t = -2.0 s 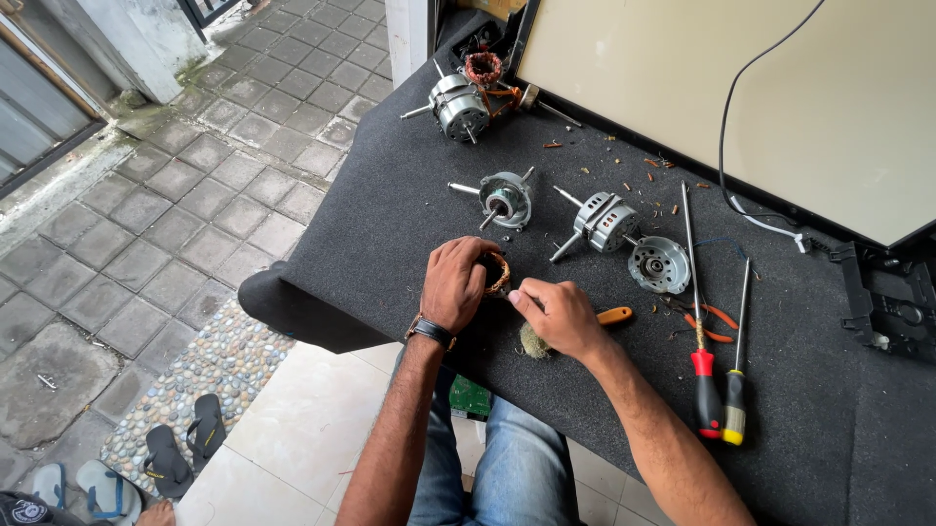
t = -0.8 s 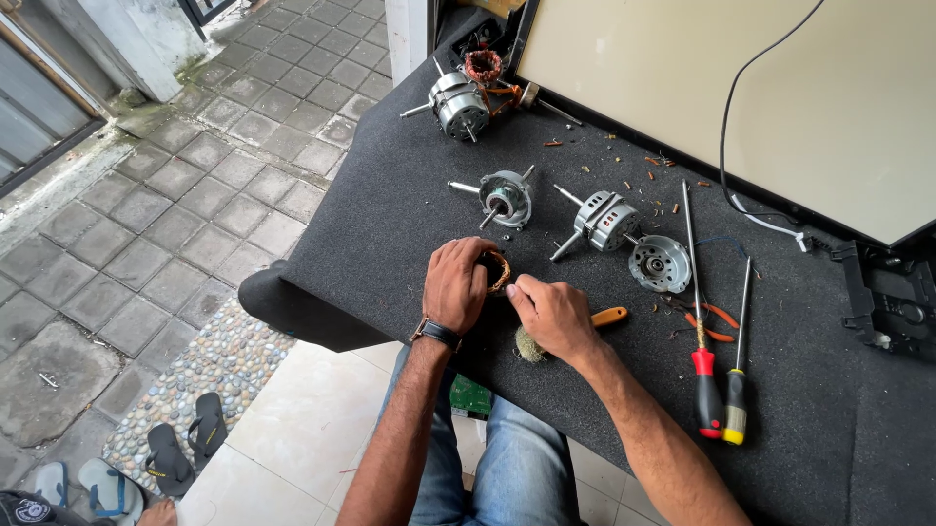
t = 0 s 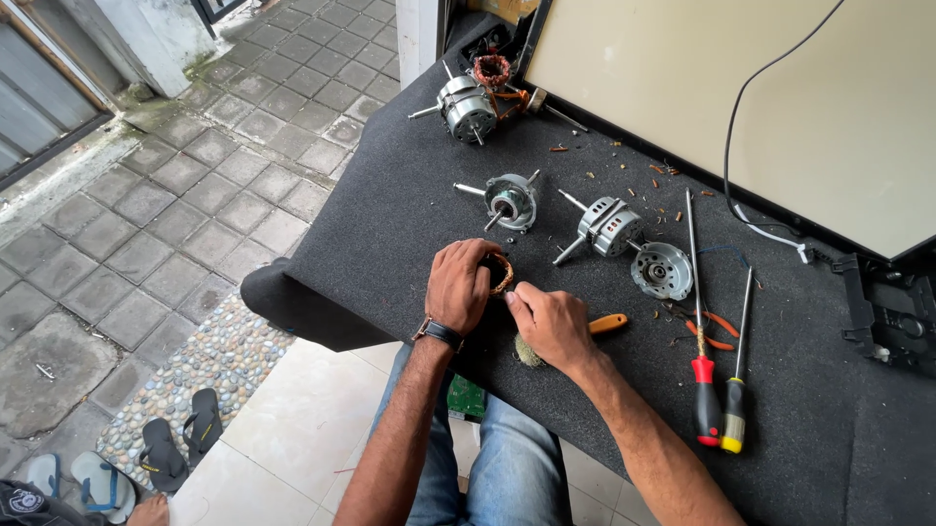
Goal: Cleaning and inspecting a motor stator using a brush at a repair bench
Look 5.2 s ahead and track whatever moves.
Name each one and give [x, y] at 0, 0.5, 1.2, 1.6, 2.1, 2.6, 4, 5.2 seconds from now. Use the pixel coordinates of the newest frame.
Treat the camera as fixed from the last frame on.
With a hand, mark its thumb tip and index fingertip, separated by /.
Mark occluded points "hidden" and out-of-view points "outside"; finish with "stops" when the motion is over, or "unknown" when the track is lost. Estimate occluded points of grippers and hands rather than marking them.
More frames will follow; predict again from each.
right hand: [512, 291]/[524, 316] [519, 290]/[533, 311] [519, 295]/[528, 322] [525, 287]/[531, 298] [520, 287]/[524, 300] stops

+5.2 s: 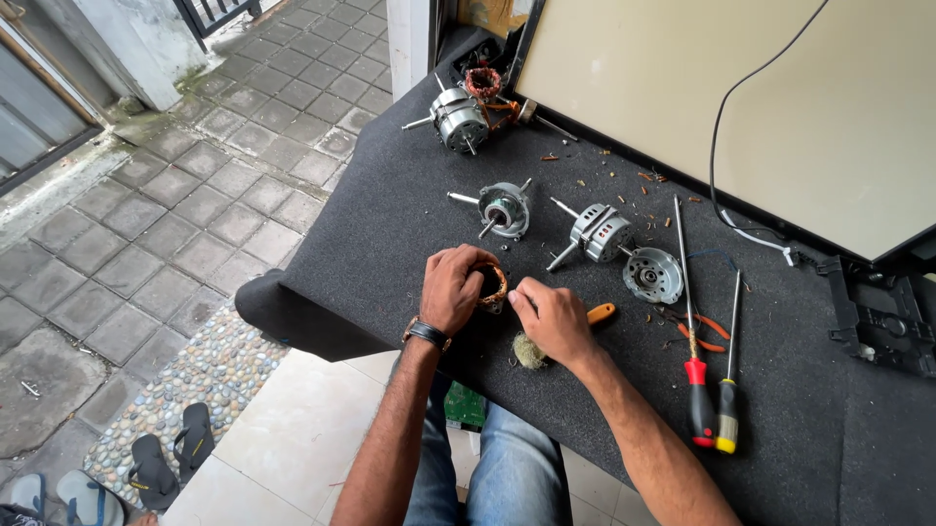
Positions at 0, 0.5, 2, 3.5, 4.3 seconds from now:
small metal blade: [506, 295] [504, 301] [504, 295] [513, 276] [513, 279]
right hand: [516, 293]/[522, 310] [514, 300]/[521, 311] [511, 297]/[520, 308] [518, 279]/[524, 290] [518, 281]/[526, 294]

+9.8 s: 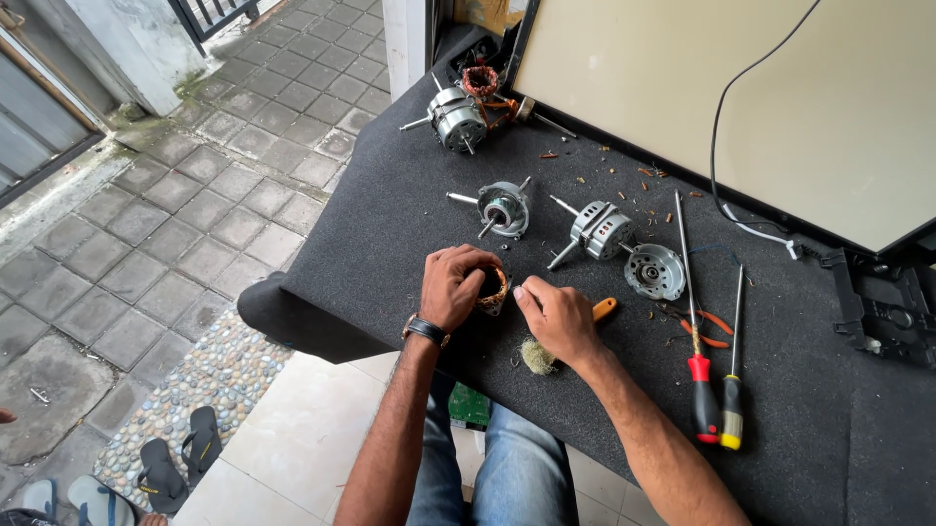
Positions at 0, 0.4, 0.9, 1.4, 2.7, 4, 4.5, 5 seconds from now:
small metal blade: [512, 288] [510, 291] [510, 293] [506, 300] [530, 274] [514, 281] stops
left hand: [477, 276]/[500, 267] [478, 276]/[499, 268] [478, 276]/[500, 268] [478, 276]/[500, 266] [514, 296]/[487, 258] [500, 278]/[489, 261] stops
right hand: [519, 291]/[531, 305] [516, 290]/[526, 307] [516, 291]/[528, 308] [513, 299]/[525, 318] [534, 278]/[535, 290] [519, 284]/[527, 299] stops

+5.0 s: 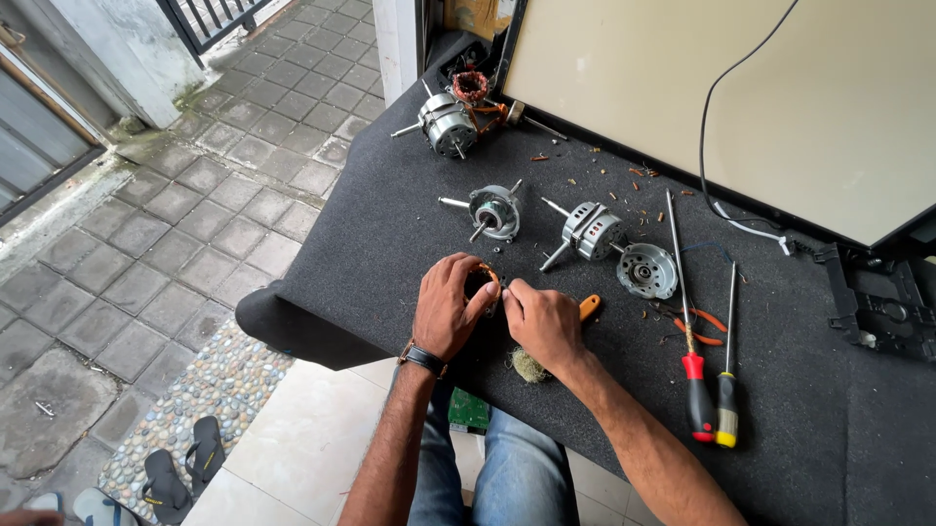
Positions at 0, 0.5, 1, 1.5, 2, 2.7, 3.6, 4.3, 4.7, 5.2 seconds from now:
small metal blade: [503, 289] [503, 289] [504, 288] [506, 284] [506, 281] [506, 282] [505, 287] [519, 277] [528, 268] [520, 279]
left hand: [496, 285]/[480, 262] [497, 285]/[481, 262] [496, 284]/[481, 262] [497, 285]/[482, 264] [497, 285]/[483, 264] [496, 284]/[484, 264] [496, 283]/[485, 264] [494, 284]/[487, 265] [489, 272]/[477, 247] [490, 309]/[477, 261]
right hand: [507, 292]/[520, 308] [509, 292]/[520, 308] [509, 292]/[520, 307] [510, 286]/[521, 298] [509, 285]/[521, 298] [508, 286]/[523, 298] [510, 288]/[516, 306] [521, 283]/[532, 294] [529, 276]/[531, 288] [526, 283]/[526, 281]

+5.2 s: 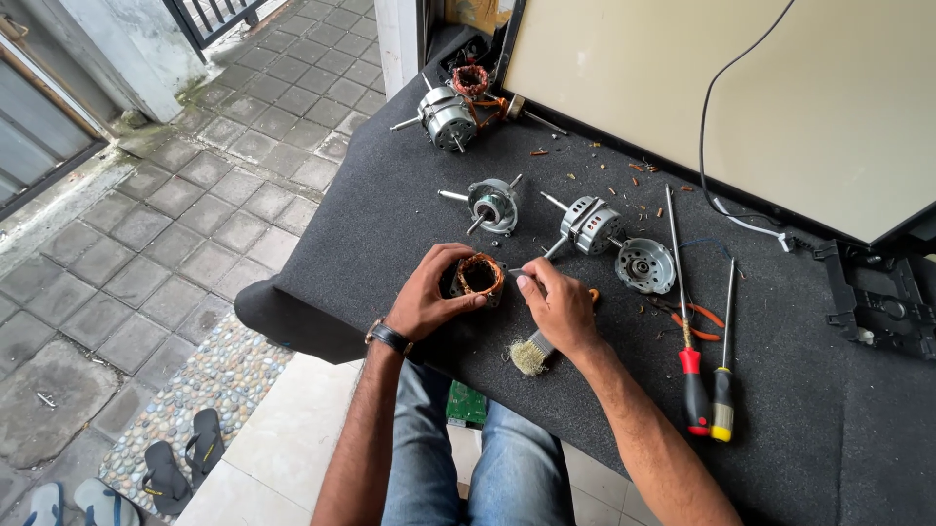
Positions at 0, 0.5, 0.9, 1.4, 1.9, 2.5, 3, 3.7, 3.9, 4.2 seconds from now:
small metal blade: [516, 273] [510, 284] [506, 289] stops
right hand: [522, 278]/[523, 275] [513, 286]/[516, 292] [511, 289]/[515, 296] [509, 295]/[512, 303] [509, 292]/[513, 302] [503, 297]/[508, 308] [507, 292]/[509, 306] [506, 292]/[509, 306] [503, 296]/[507, 309] [505, 292]/[513, 301]

